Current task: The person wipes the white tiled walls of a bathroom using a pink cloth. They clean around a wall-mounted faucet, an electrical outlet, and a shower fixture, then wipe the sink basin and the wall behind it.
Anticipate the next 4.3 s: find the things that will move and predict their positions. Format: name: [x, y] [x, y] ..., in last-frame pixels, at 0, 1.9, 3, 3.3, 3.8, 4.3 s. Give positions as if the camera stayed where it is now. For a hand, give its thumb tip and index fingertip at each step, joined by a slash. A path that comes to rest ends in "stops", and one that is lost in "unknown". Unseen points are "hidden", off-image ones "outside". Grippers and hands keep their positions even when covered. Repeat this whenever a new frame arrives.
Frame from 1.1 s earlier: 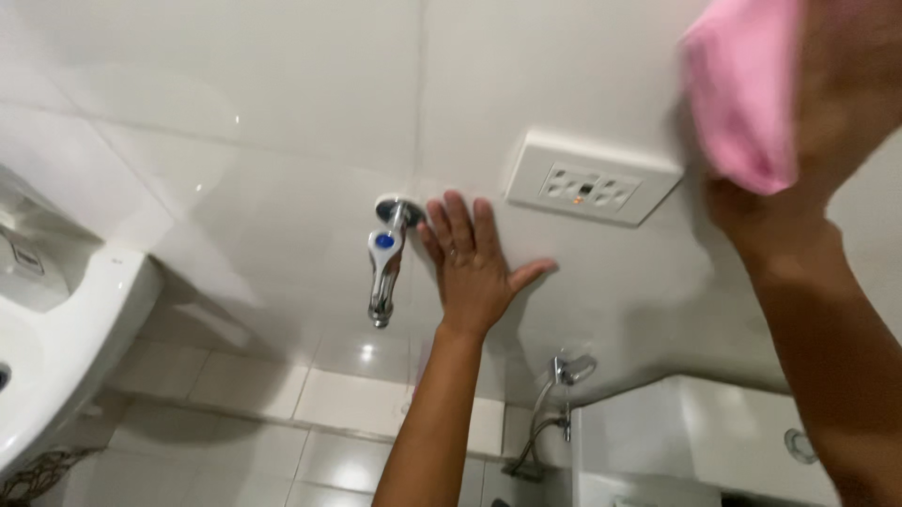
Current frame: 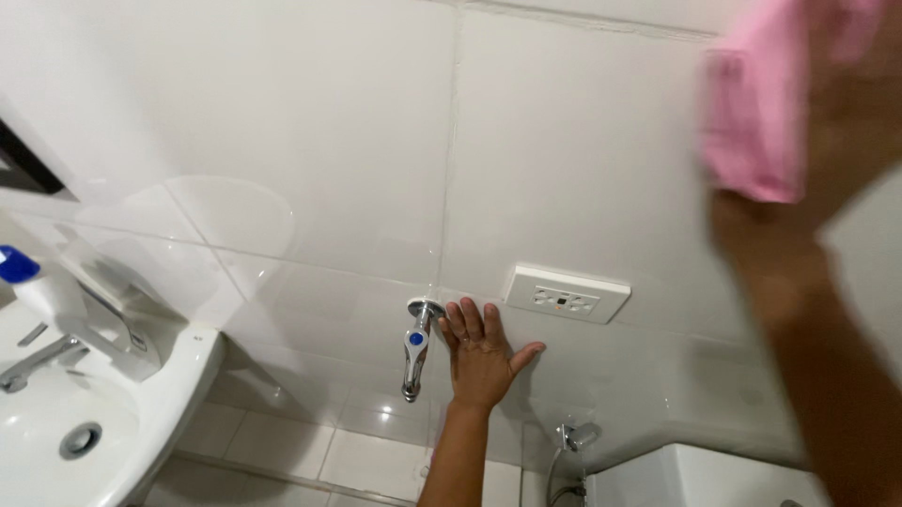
pink cloth: [768, 96] outside [743, 91] [822, 162] [663, 243] [588, 162]
left hand: [549, 354]/[490, 313] [523, 364]/[491, 321] [622, 265]/[484, 209] [623, 266]/[490, 208] [593, 260]/[496, 205] [597, 274]/[495, 207]
right hand: [751, 269]/[860, 294] outside [702, 137]/[767, 24] [833, 174]/[825, 144] [662, 261]/[606, 239] [596, 211]/[552, 168]

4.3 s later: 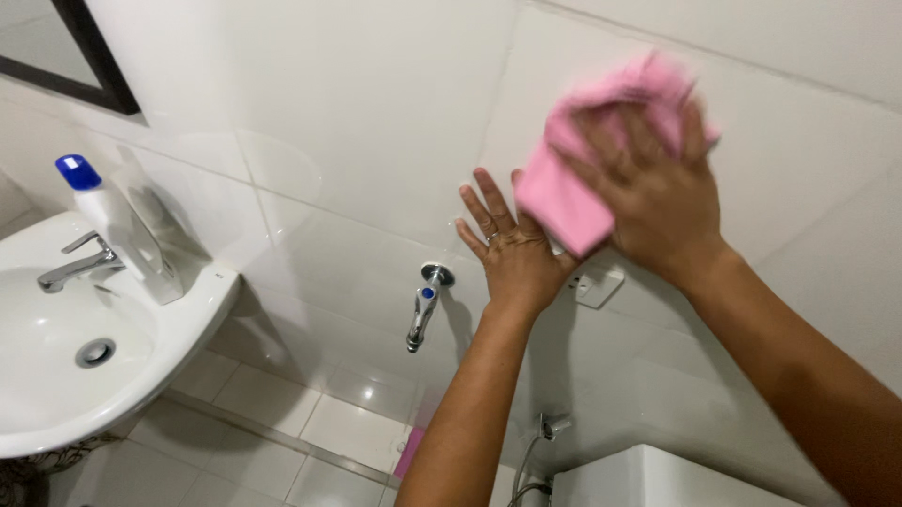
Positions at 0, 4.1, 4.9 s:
pink cloth: [603, 145] hidden [436, 109]
left hand: [595, 254]/[516, 180] [481, 207]/[376, 153] [468, 243]/[396, 175]

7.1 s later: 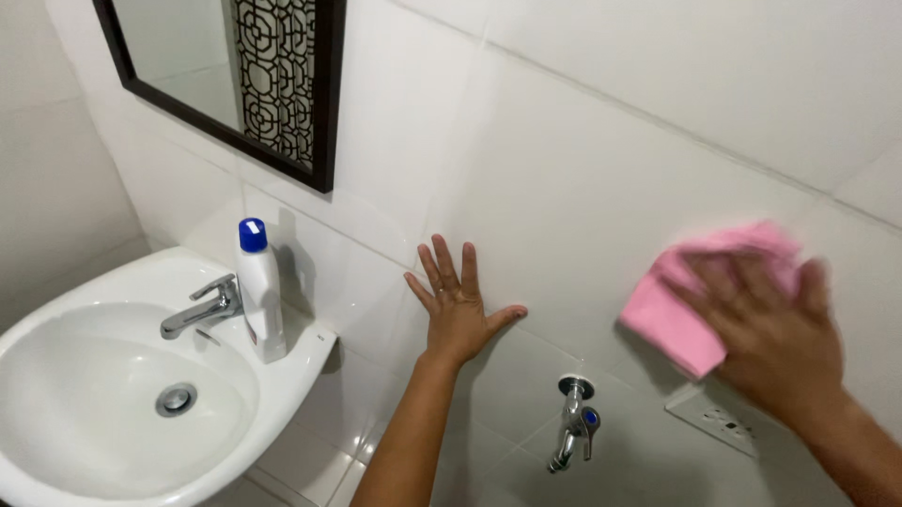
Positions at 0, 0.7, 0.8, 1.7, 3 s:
pink cloth: [702, 289] [766, 185] [766, 88] [450, 181] [696, 131]
right hand: [673, 330]/[660, 277] [841, 192]/[792, 147] [720, 125]/[798, 57] [479, 195]/[407, 168] [709, 180]/[672, 141]

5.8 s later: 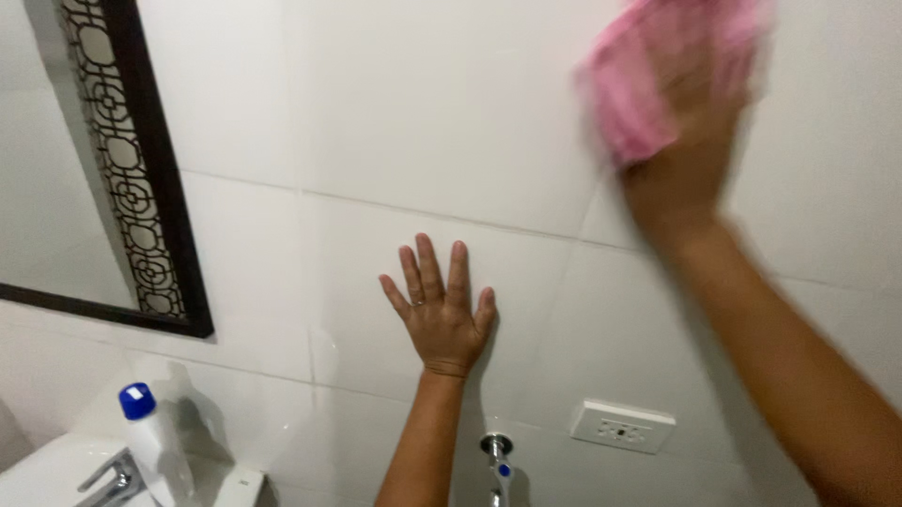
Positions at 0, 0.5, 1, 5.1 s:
pink cloth: [660, 70] [892, 19] outside outside
left hand: [489, 292]/[458, 250] [591, 256]/[545, 208] [653, 247]/[587, 197] outside/[861, 292]
right hand: [703, 68]/[663, 46] [835, 11]/[839, 26] outside/[895, 10] outside

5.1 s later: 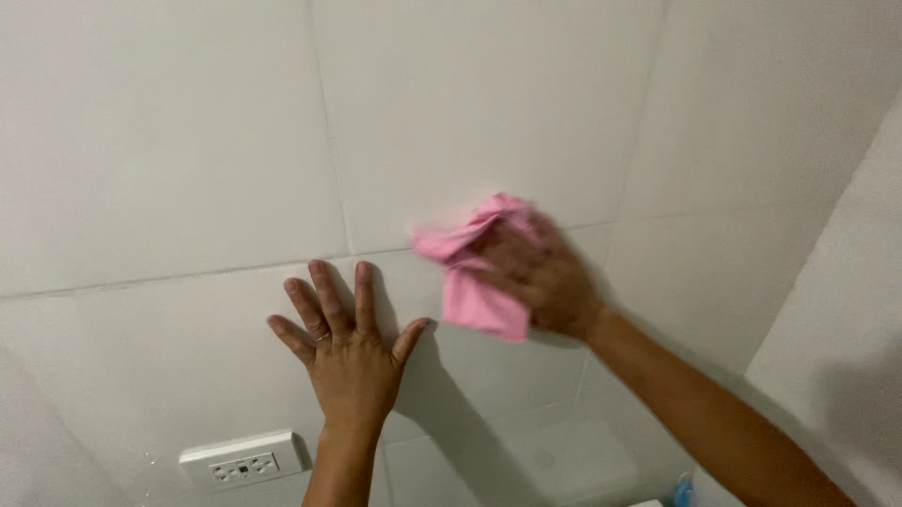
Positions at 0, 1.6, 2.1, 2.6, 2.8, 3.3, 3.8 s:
pink cloth: [479, 265] [476, 152] [496, 168] [566, 184] [508, 237] [483, 399] [502, 326]
left hand: [429, 330]/[364, 272] [551, 406]/[517, 361] [532, 422]/[494, 378] [522, 437]/[484, 395] [518, 450]/[479, 406] [499, 470]/[466, 427] [469, 446]/[427, 403]
right hand: [480, 284]/[465, 259] [473, 170]/[467, 138] [483, 184]/[458, 181] [555, 199]/[548, 187] [527, 263]/[510, 233] [513, 442]/[479, 449] [519, 379]/[513, 338]

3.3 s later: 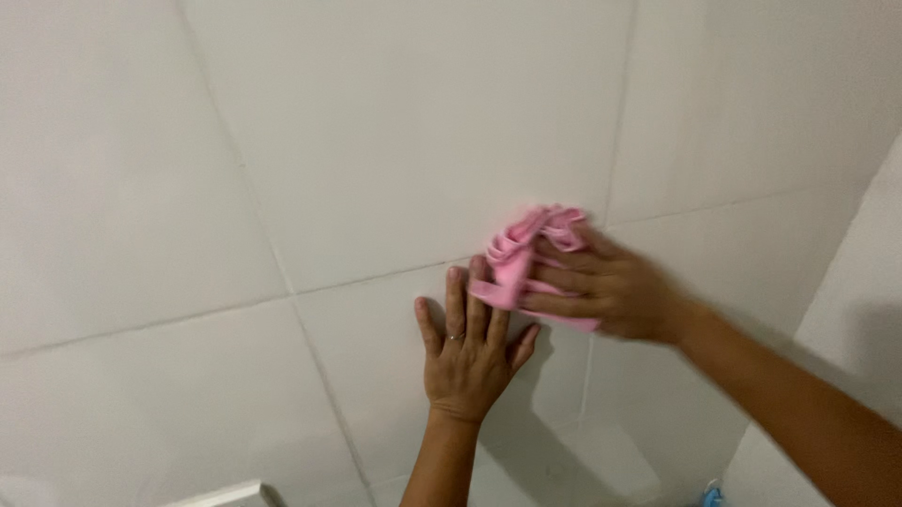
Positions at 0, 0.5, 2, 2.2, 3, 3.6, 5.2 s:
pink cloth: [533, 261] [580, 184] [560, 246] [667, 130] [654, 215] [532, 204] [455, 307]
left hand: [538, 334]/[507, 285] [508, 304]/[468, 252] [442, 353]/[446, 299] [449, 352]/[444, 297] [456, 354]/[449, 300] [436, 438]/[429, 416] unknown
right hand: [558, 311]/[515, 309] [585, 249]/[589, 200] [595, 234]/[573, 212] [623, 192]/[643, 136] [620, 255]/[657, 218] [524, 253]/[541, 213] [473, 325]/[440, 319]

